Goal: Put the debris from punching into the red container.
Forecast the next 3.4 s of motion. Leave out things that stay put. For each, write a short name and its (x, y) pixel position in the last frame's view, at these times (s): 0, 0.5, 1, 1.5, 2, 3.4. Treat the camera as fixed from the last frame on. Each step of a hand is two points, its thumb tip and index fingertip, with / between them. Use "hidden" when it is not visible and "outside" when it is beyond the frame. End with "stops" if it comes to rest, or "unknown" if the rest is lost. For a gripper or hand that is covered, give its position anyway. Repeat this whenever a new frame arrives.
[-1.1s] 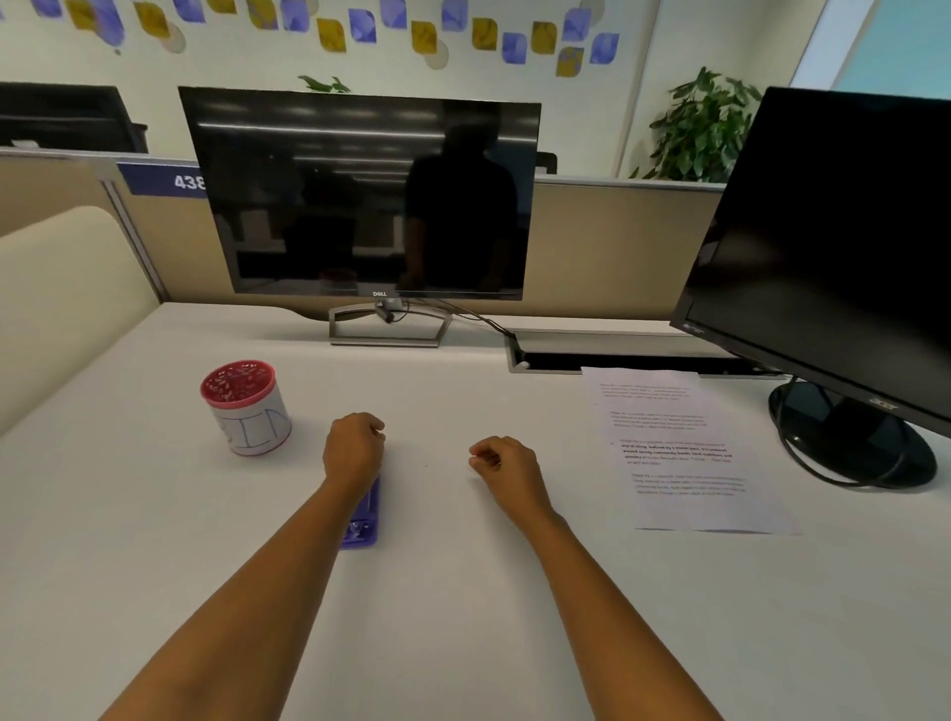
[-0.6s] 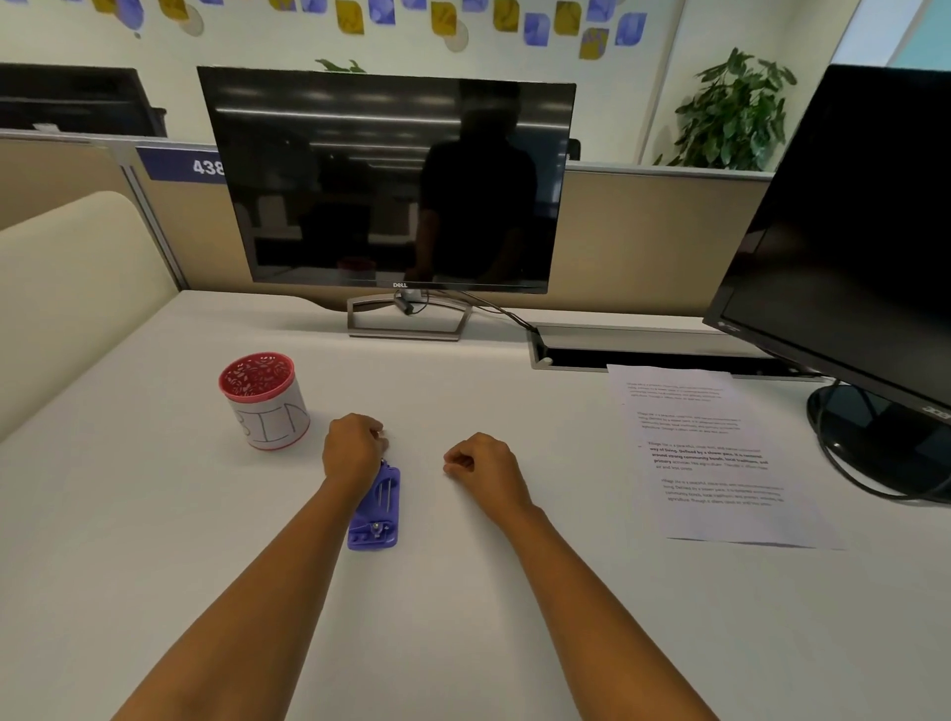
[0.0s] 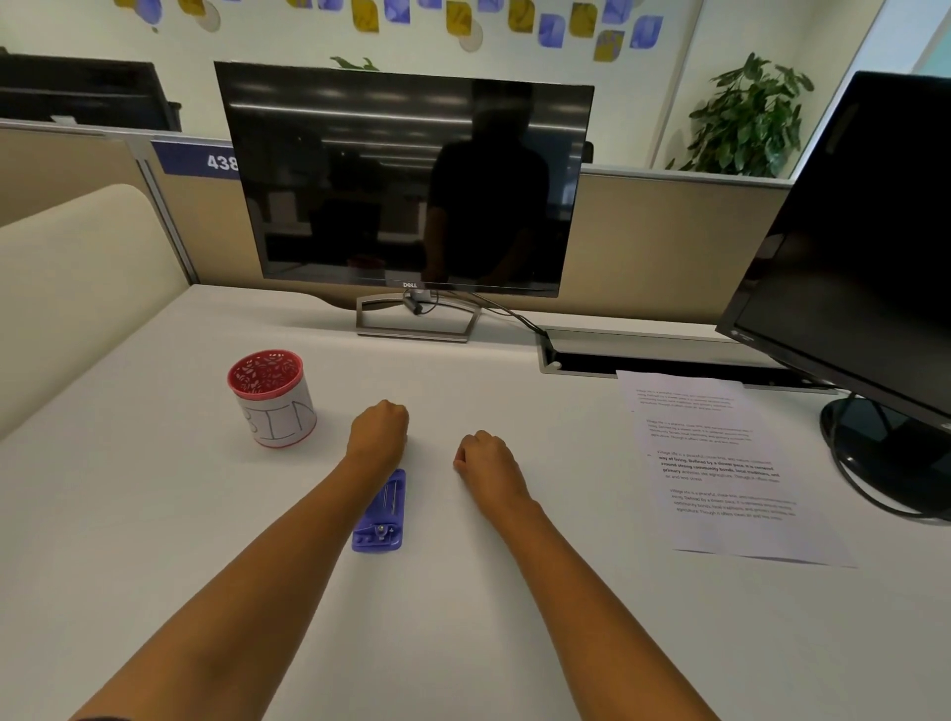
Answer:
left hand: (392, 438)/(391, 432) (404, 436)/(396, 429) (366, 391)/(363, 393) (262, 361)/(258, 356) (249, 353)/(249, 355) (270, 352)/(262, 342)
right hand: (476, 453)/(466, 448) (485, 442)/(483, 442) (451, 397)/(454, 389) (329, 368)/(335, 362) (281, 361)/(284, 360) (422, 382)/(427, 378)

